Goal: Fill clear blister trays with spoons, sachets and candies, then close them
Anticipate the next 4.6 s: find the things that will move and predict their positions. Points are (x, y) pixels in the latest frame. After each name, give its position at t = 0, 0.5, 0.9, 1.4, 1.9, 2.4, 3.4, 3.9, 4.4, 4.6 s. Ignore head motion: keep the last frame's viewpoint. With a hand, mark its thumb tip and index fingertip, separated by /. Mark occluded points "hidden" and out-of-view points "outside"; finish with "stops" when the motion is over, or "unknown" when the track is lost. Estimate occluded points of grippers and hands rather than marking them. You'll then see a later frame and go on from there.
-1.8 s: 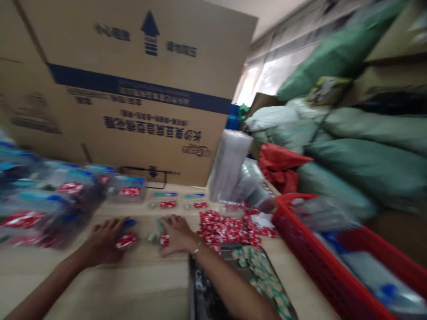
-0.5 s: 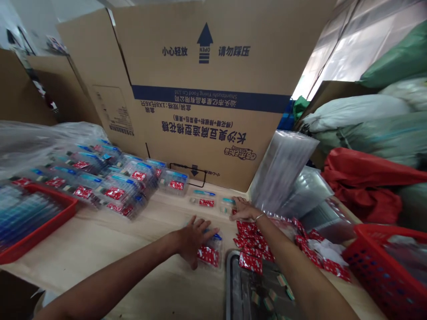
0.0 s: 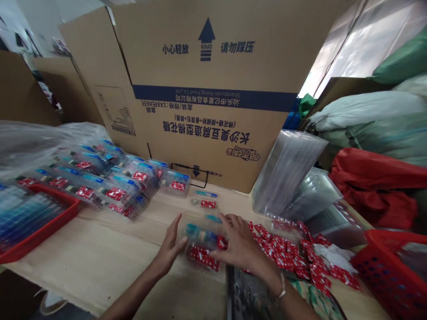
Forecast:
filled clear blister tray: (215, 233) (196, 241) (191, 240) (192, 243) hidden hidden hidden hidden hidden hidden
filled clear blister tray: (205, 200) (205, 200) (202, 200) (213, 208) (190, 239) (207, 239) (81, 223) (83, 228) (79, 224) (79, 224)
left hand: (192, 239)/(184, 214) (184, 236)/(178, 220) (176, 235)/(172, 222) (168, 229)/(170, 224) (174, 231)/(175, 223) (192, 232)/(192, 224) (91, 245)/(83, 229) (94, 243)/(80, 228) (173, 252)/(167, 228) (203, 274)/(203, 242)
right hand: (211, 250)/(214, 211) (206, 241)/(218, 227) (201, 206)/(206, 191) (211, 218)/(214, 201) (203, 238)/(213, 224) (217, 239)/(226, 223) (173, 265)/(174, 257) unknown

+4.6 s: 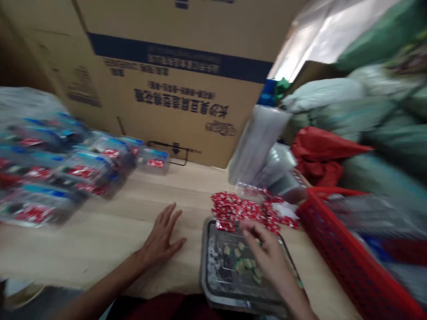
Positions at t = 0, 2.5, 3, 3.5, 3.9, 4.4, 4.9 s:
stack of empty clear blister trays: hidden outside (193, 219) (162, 238) (169, 244) (169, 242) (159, 255)
right hand: (241, 232)/(235, 229) outside (212, 233)/(206, 222) (186, 244)/(186, 242) (180, 269)/(184, 249) (175, 264)/(174, 263) (178, 252)/(183, 244)

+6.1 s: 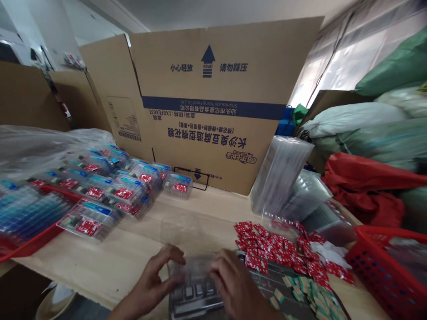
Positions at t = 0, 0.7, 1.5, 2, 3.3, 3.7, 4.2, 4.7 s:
stack of empty clear blister trays: (195, 292) (195, 292) (208, 264) (209, 280) (205, 282) (207, 287) stops
empty clear blister tray: (180, 232) (171, 218) (176, 207) stops
empty clear blister tray: (195, 269) (205, 224) (210, 207) (210, 207) (210, 207) (210, 207) (210, 207) (220, 204)
empty clear blister tray: hidden hidden hidden hidden (168, 247) (168, 247) (168, 231) (177, 226)
empty clear blister tray: hidden hidden hidden hidden hidden (203, 256) (206, 229) (216, 227)
left hand: (180, 277)/(184, 261) (174, 234)/(177, 221) (203, 303)/(201, 291) (201, 318)/(205, 278) (192, 317)/(197, 274) (189, 253)/(190, 254) (181, 232)/(179, 224) (190, 234)/(192, 225)
right hand: (211, 272)/(208, 273) (212, 229)/(211, 221) (208, 307)/(215, 298) (222, 294)/(215, 306) (210, 300)/(210, 312) (222, 276)/(215, 260) (217, 229)/(210, 219) (231, 213)/(221, 206)

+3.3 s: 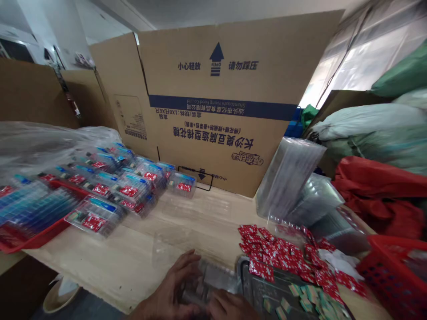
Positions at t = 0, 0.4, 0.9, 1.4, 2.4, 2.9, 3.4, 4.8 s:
stack of empty clear blister trays: (208, 284) (211, 290) (211, 290) (211, 290) (213, 289) (216, 301) (211, 312) (214, 308)
empty clear blister tray: (213, 207) (213, 207) (213, 207) (224, 205) stops
empty clear blister tray: (173, 247) (173, 247) (171, 230) (180, 225) (172, 234) stops
empty clear blister tray: hidden (213, 264) (211, 231) (222, 229) stops
left hand: (195, 319)/(200, 276) (193, 254)/(193, 255) (184, 231)/(182, 223) (193, 233)/(195, 225) outside/(212, 293) outside/(211, 294) outside/(199, 272) outside/(208, 288)
right hand: (213, 303)/(212, 315) (226, 279)/(219, 263) (221, 230)/(214, 219) (236, 215)/(225, 207) outside/(220, 316) unknown

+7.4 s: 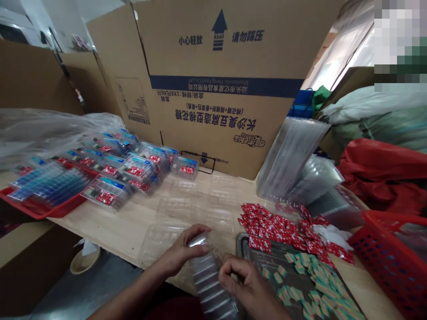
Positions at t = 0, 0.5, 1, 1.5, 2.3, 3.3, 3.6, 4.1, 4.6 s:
stack of empty clear blister trays: (212, 280) (214, 284) (192, 286) (141, 279) (193, 278) (180, 262) (235, 262) outside outside
empty clear blister tray: hidden hidden (236, 250) (212, 263) (214, 246) hidden hidden hidden hidden
left hand: (207, 249)/(209, 232) (211, 257)/(216, 239) (168, 254)/(187, 229) (119, 247)/(141, 229) (194, 261)/(201, 236) (153, 226)/(176, 212) (202, 232)/(210, 224) (277, 290)/(273, 290) (210, 225)/(210, 214)
right hand: (218, 275)/(223, 289) (222, 276)/(224, 292) (249, 240)/(253, 254) (214, 242)/(219, 246) (207, 287)/(209, 285) (229, 247)/(230, 230) (280, 316)/(271, 245) unknown

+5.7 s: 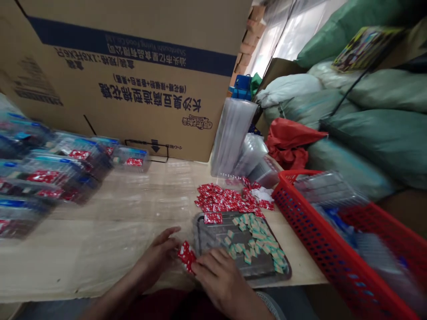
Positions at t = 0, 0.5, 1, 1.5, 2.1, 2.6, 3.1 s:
red and white sachet: (186, 256) (199, 260) stops
small green and tan sachet: hidden (230, 240) (229, 235) (226, 241) (210, 237) (207, 239) (206, 236)
left hand: (183, 241)/(181, 230) (170, 243)/(164, 229) (222, 237)/(224, 240) (231, 239)/(229, 240) (217, 241)/(213, 233) (213, 243)/(210, 240) (208, 237)/(204, 235)
right hand: (197, 280)/(189, 275) (234, 233)/(232, 236) (235, 239)/(230, 240) (228, 240)/(228, 242) (230, 226)/(229, 227) (229, 222)/(227, 225) (212, 236)/(208, 237)

